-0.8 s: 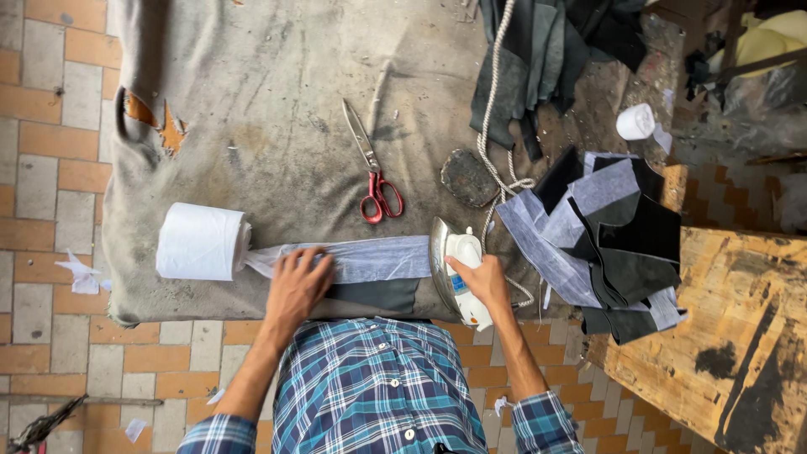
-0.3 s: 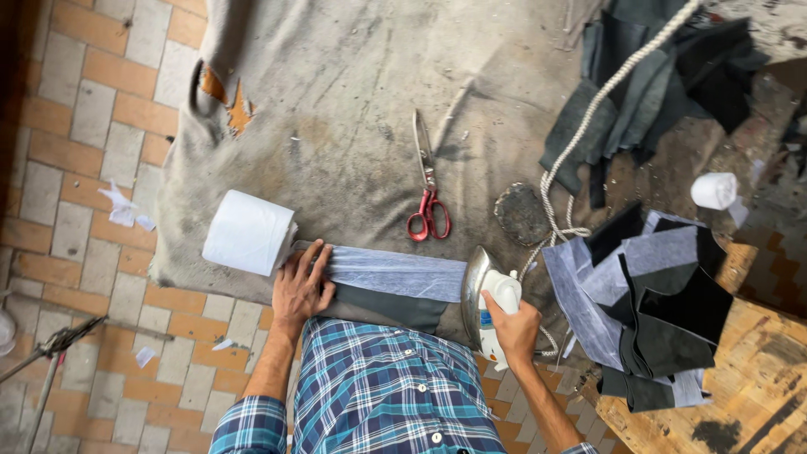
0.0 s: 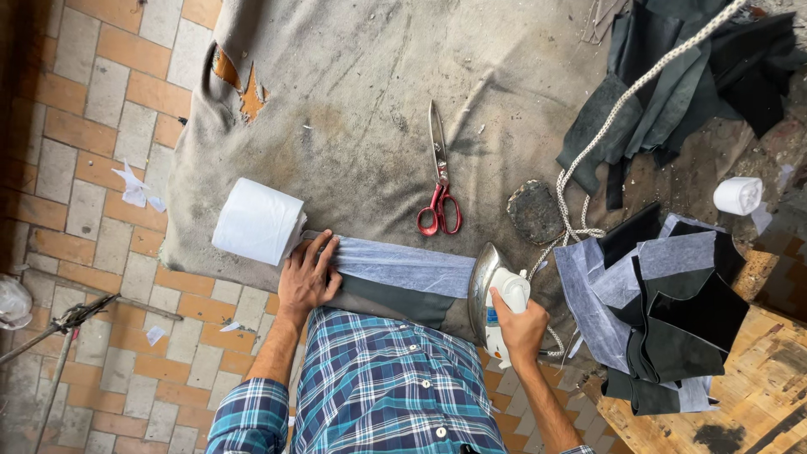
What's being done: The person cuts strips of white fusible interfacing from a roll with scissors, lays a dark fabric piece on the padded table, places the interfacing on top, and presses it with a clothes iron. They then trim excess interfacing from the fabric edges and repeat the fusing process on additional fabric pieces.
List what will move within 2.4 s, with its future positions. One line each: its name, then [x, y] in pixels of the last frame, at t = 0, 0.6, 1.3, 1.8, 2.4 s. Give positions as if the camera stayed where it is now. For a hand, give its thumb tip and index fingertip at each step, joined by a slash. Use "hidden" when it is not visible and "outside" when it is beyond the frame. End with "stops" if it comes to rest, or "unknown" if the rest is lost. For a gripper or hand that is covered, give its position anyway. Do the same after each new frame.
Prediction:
red-handled scissors: [440, 177] [437, 170] [375, 296] [314, 330] [309, 296]
left hand: [334, 269]/[334, 236] [312, 274]/[321, 252] [298, 279]/[311, 251] [288, 272]/[306, 240] [283, 274]/[298, 237]
right hand: [493, 291]/[502, 297] [428, 225]/[446, 208] [331, 332]/[335, 343] [296, 361]/[282, 377] [267, 315]/[265, 334]

